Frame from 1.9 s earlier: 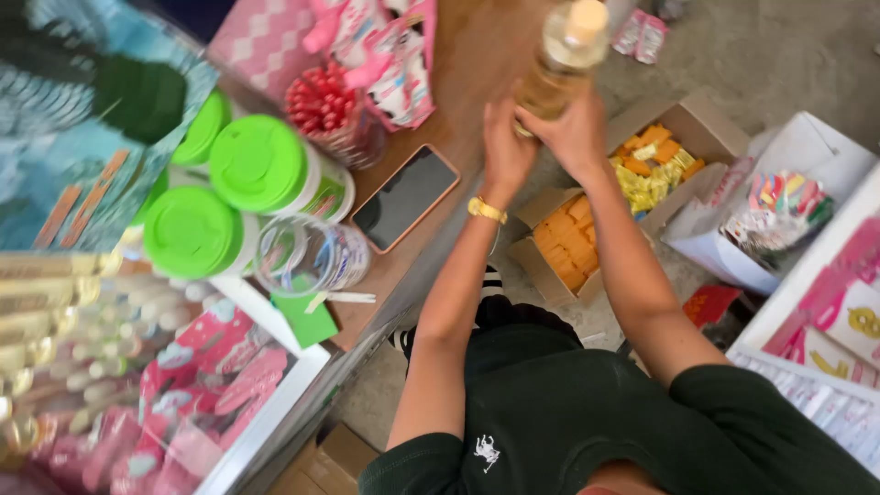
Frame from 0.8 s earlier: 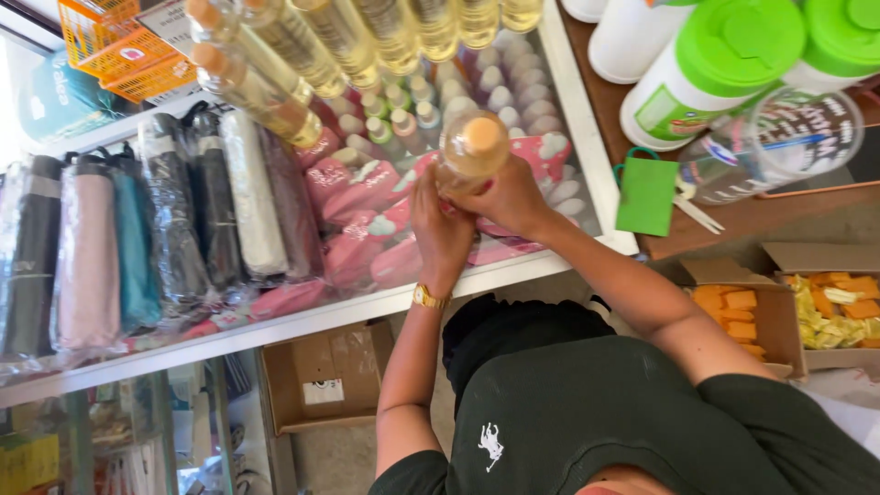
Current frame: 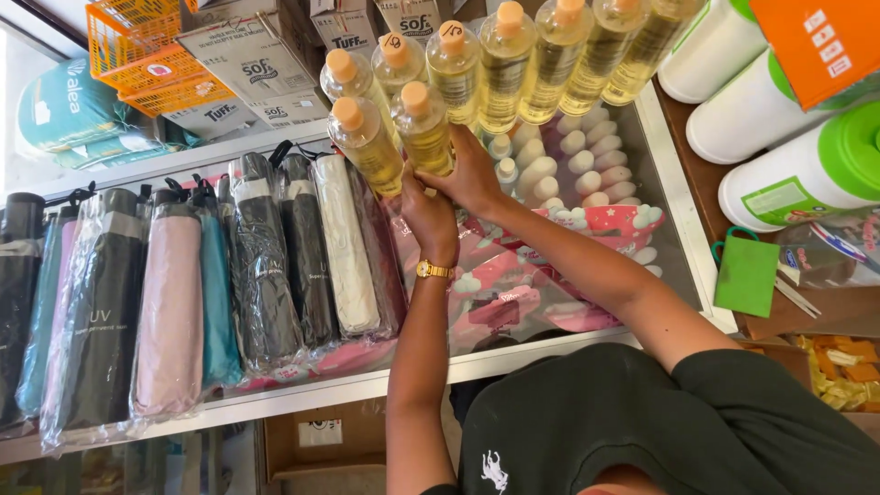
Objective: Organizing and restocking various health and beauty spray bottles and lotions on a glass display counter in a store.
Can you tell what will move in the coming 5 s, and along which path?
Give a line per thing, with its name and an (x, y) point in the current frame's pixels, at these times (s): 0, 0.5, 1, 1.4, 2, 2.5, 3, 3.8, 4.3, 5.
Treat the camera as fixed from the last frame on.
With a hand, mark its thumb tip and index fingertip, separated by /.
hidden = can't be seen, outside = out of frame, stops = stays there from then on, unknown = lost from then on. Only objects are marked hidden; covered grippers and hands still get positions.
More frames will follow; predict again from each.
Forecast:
yellow liquid bottle with peach cap: (424, 131) (420, 106) (428, 108) (424, 108) (425, 111) (426, 115) (415, 118) hidden hidden hidden
left hand: (432, 183)/(408, 157) (430, 175)/(389, 157) (436, 177)/(407, 158) (437, 171)/(424, 158) (439, 163)/(422, 151) (451, 156)/(427, 154) (431, 170)/(417, 167) (707, 314)/(680, 317) outside outside
right hand: (417, 172)/(435, 126) (422, 164)/(447, 110) (427, 162)/(450, 115) (431, 161)/(447, 116) (434, 156)/(449, 116) (435, 155)/(448, 117) (425, 166)/(438, 119) (845, 406)/(829, 363) outside outside

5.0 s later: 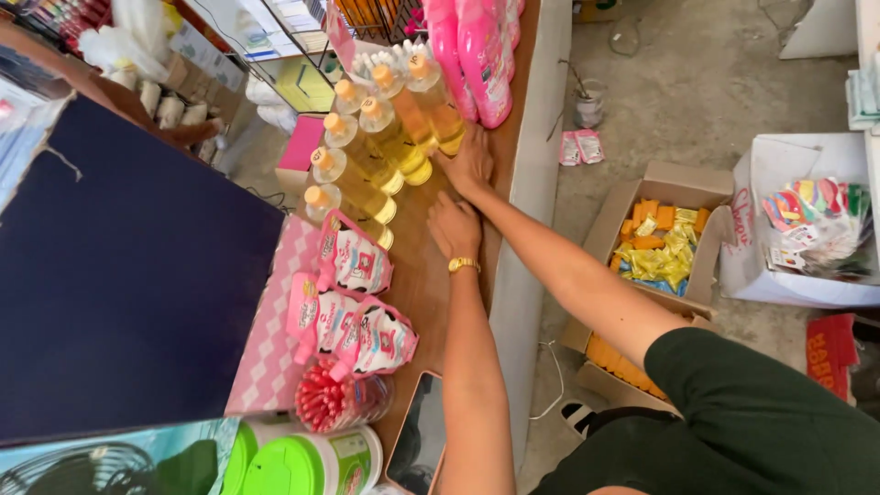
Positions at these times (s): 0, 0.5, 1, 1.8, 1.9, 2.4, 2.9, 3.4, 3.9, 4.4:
yellow liquid bottle with marked peach cap: (435, 103) (450, 126) (445, 180) (461, 256) (465, 276) (472, 486) outside outside outside outside
left hand: (464, 202)/(451, 199) (469, 202)/(449, 200) (460, 209)/(442, 198) (481, 277)/(460, 272) (485, 297)/(464, 292) (483, 489)/(432, 478) outside outside outside outside
right hand: (431, 151)/(466, 118) (451, 169)/(476, 136) (441, 224)/(466, 175) (464, 289)/(481, 244) (469, 307)/(484, 263) (483, 456)/(475, 416) outside outside outside outside

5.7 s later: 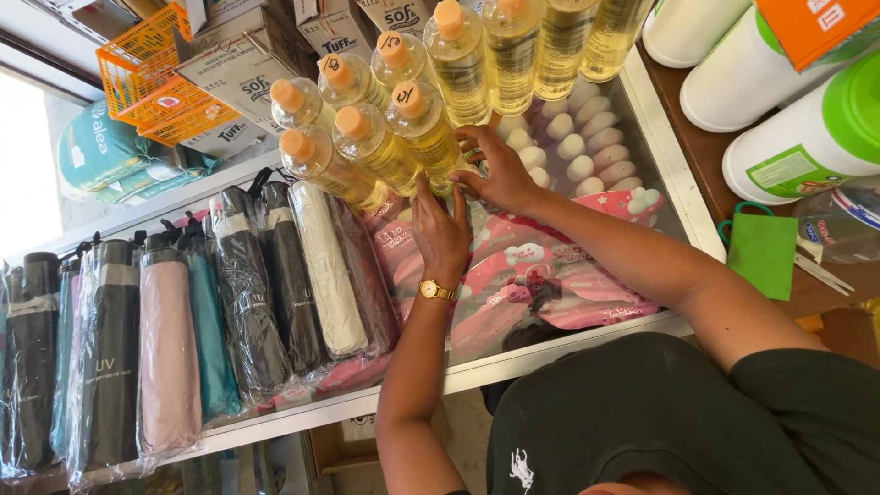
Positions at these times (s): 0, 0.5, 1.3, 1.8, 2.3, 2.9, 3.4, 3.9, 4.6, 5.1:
yellow liquid bottle with marked peach cap: (426, 135) (430, 141) (401, 187) stops
left hand: (457, 188)/(420, 169) (458, 193)/(420, 176) (513, 186)/(489, 174) (498, 197)/(491, 196) unknown
right hand: (450, 178)/(457, 129) (451, 181)/(455, 135) (579, 217)/(569, 180) (822, 387)/(777, 358) outside outside outside outside outside outside

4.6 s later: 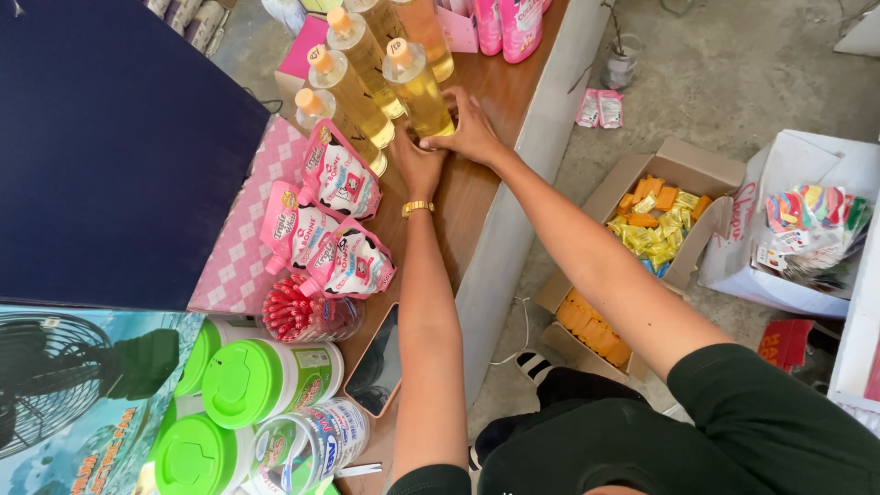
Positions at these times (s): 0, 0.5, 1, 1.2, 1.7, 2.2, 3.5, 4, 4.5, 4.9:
yellow liquid bottle with marked peach cap: (419, 91) (423, 121) (431, 169) (439, 207) (467, 328) outside outside outside outside outside
left hand: (442, 138)/(411, 117) (443, 163)/(418, 142) (456, 209)/(430, 188) (462, 244)/(447, 222) (476, 350)/(440, 320) outside outside outside outside outside
right hand: (422, 145)/(439, 94) (424, 174)/(444, 125) (433, 220)/(451, 177) (444, 254)/(459, 209) (459, 355)/(470, 322) outside outside outside outside outside

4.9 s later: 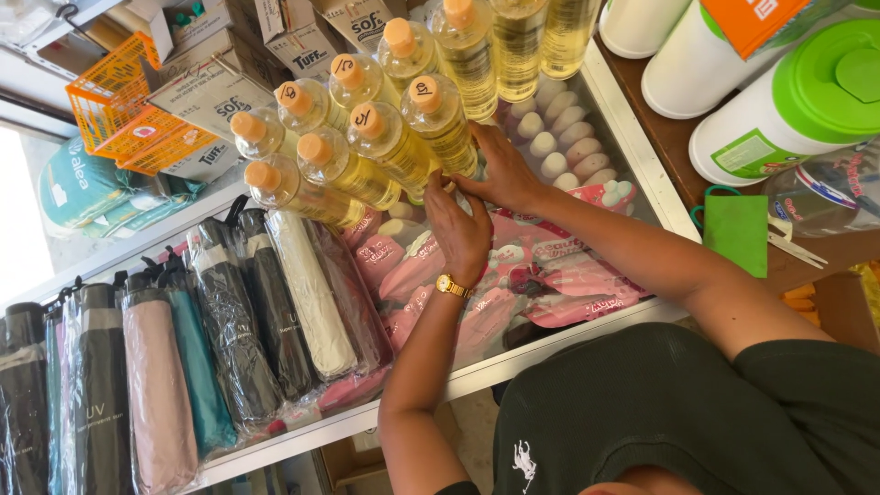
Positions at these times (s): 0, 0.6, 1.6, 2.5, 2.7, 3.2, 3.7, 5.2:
yellow liquid bottle with marked peach cap: (440, 127) (442, 131) (443, 126) (450, 126) (459, 128) (469, 152) stops
left hand: (468, 190)/(437, 166) (471, 194)/(442, 169) (474, 189)/(448, 162) (486, 182)/(465, 159) (497, 183)/(477, 161) (488, 185)/(470, 165) (480, 207)/(470, 204) outside
right hand: (454, 180)/(463, 122) (460, 181)/(465, 121) (464, 172)/(469, 122) (477, 164)/(486, 117) (485, 164)/(493, 115) (530, 216)/(533, 164) (672, 366)/(655, 356) outside

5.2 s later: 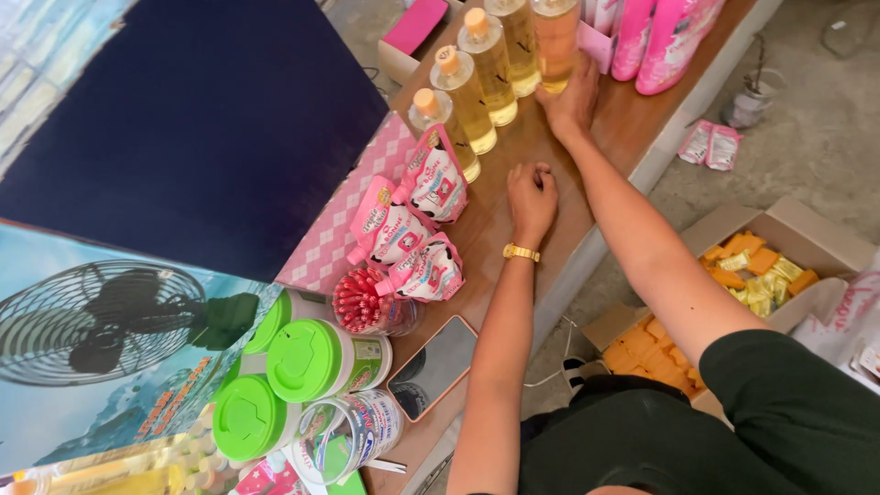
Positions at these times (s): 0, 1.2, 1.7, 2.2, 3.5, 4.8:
amber liquid bottle with peach cap: (555, 41) (546, 162) (540, 220) (543, 348) (176, 467) (175, 457)
left hand: (547, 174)/(548, 172) (551, 207)/(535, 185) (547, 269)/(526, 243) (536, 386)/(503, 355) (227, 468)/(197, 469) (229, 488)/(185, 489)
right hand: (539, 86)/(582, 48) (528, 211)/(558, 173) (527, 266)/(557, 236) (523, 397)/(529, 344) outside/(174, 474) (201, 485)/(197, 444)

